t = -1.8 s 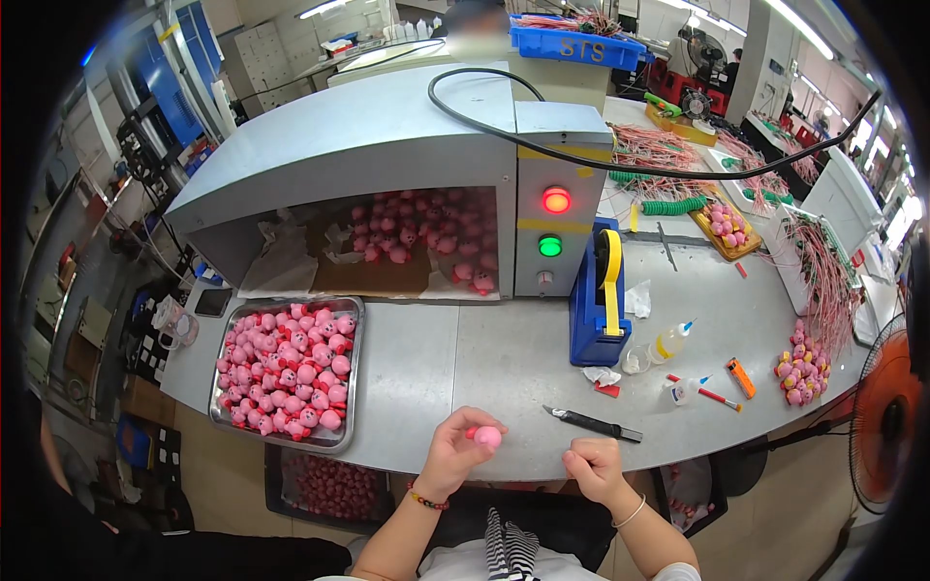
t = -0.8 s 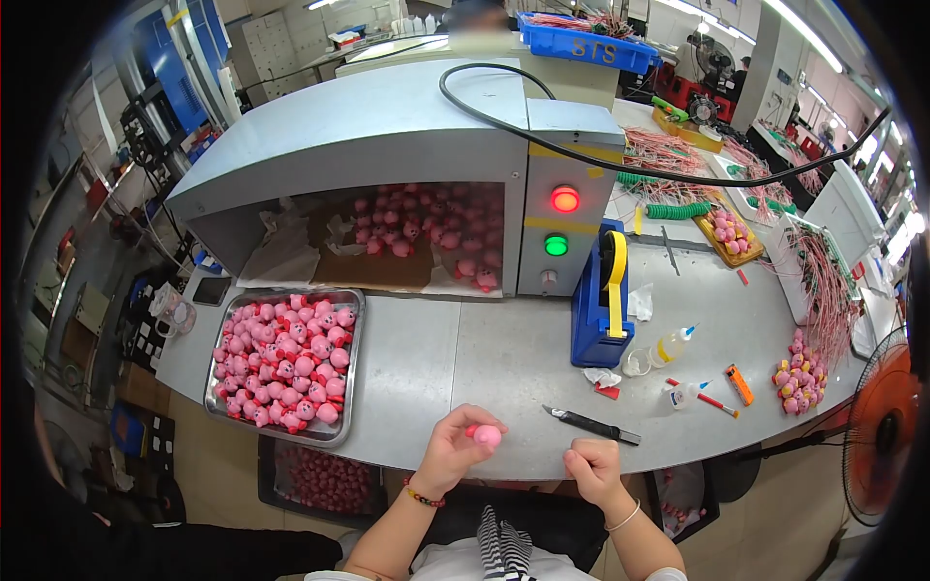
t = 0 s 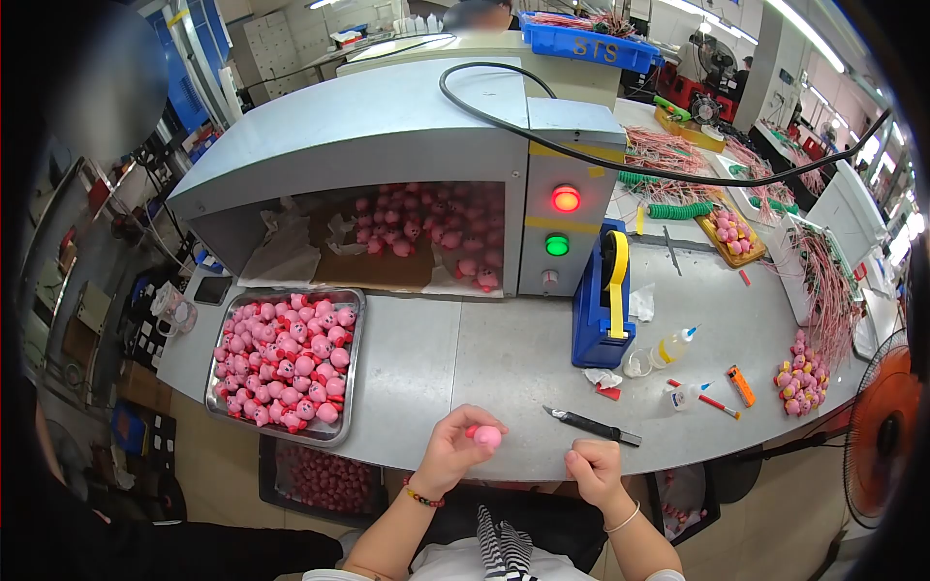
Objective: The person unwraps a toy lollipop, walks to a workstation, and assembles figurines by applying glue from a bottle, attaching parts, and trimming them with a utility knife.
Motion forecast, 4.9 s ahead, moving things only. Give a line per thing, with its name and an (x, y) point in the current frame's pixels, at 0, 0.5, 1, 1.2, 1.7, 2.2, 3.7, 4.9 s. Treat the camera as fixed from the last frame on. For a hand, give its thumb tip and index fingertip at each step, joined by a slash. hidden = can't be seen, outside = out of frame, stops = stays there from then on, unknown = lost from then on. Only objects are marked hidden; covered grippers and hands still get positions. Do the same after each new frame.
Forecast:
pink figurine with red feet: (487, 437) (485, 436) (481, 431) (480, 429) (453, 284) (481, 466) (465, 483) (493, 497)
white glue bottle with blue nozzle: (683, 397) (683, 397) (683, 397) (683, 397) (683, 397) (683, 397) (703, 376) (564, 489)

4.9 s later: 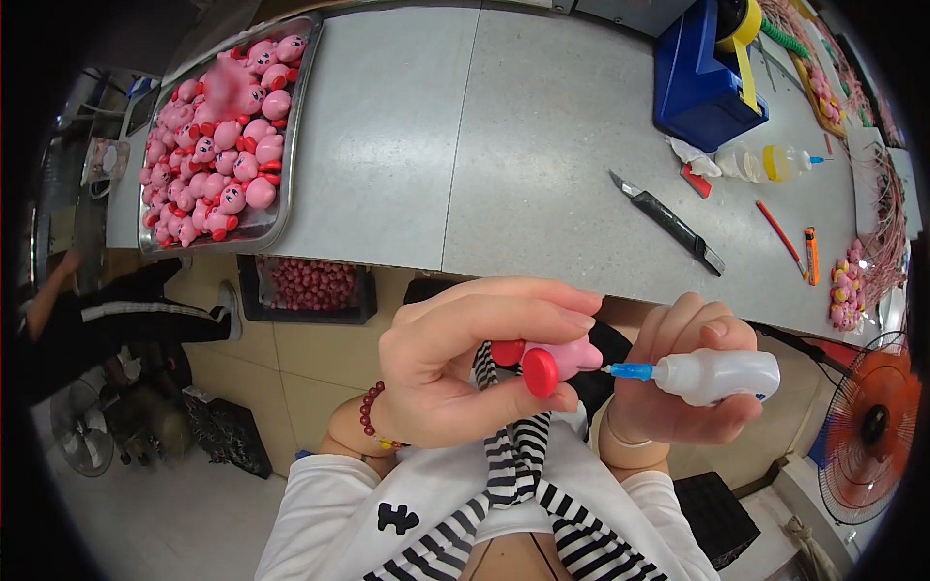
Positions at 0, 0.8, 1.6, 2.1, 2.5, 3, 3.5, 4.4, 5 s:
pink figurine with red feet: (554, 359) (550, 361) (549, 359) (521, 360) (534, 345) (542, 353) (569, 363) (541, 347) (496, 354)
white glue bottle with blue nozzle: (712, 375) (706, 390) (709, 402) (789, 268) (774, 247) stops
crumpled white tissue: (693, 158) (693, 158) (693, 158) (693, 158) (693, 158) (733, 191) (603, 372) (712, 177) (712, 177)
left hand: (574, 426)/(565, 324) (571, 428)/(560, 330) (569, 423)/(558, 331) (543, 397)/(539, 340) (551, 385)/(550, 321) (564, 413)/(558, 316) (581, 410)/(589, 330) (552, 401)/(550, 315) (518, 390)/(518, 352)
right hand: (750, 440)/(706, 326) (732, 449)/(699, 339) (728, 466)/(706, 346) (807, 283)/(819, 265) (782, 249)/(815, 266) (752, 202)/(759, 198) (611, 387)/(621, 356) (696, 226)/(716, 194) (679, 258)/(678, 248)

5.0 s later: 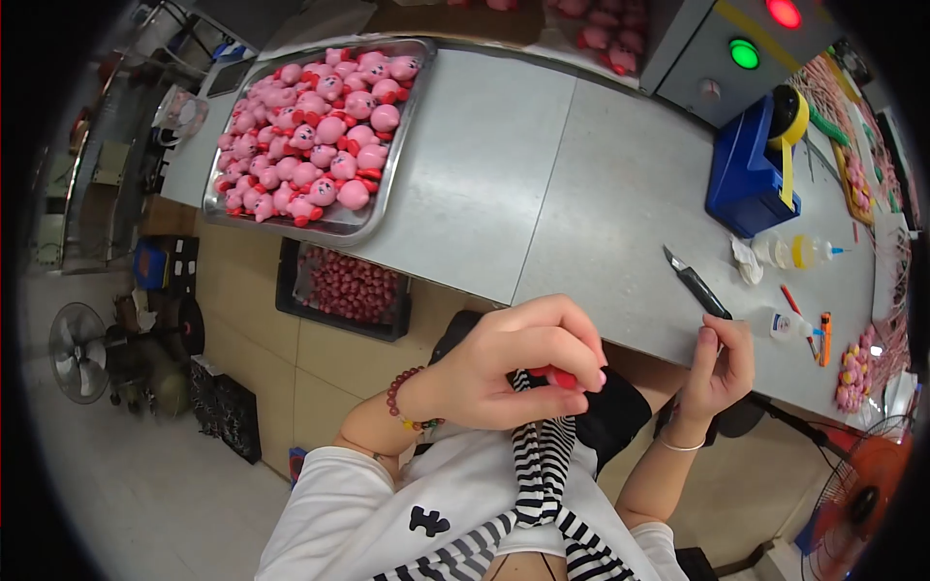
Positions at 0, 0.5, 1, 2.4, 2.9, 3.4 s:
pink figurine with red feet: (568, 376) (549, 343) (615, 375) (612, 393) (613, 391) (606, 384)
black utility knife: (700, 290) (700, 290) (692, 407) (639, 418) (646, 416) (635, 408)
left hand: (580, 408)/(587, 377) (567, 389)/(576, 308) (608, 471)/(636, 319) (614, 454)/(633, 364) (610, 456)/(632, 363) (610, 446)/(619, 353)
right hand: (709, 326)/(710, 318) (710, 300)/(722, 288) (673, 401)/(689, 379) (615, 416)/(652, 409) (624, 417)/(668, 408) (627, 409)/(656, 406)

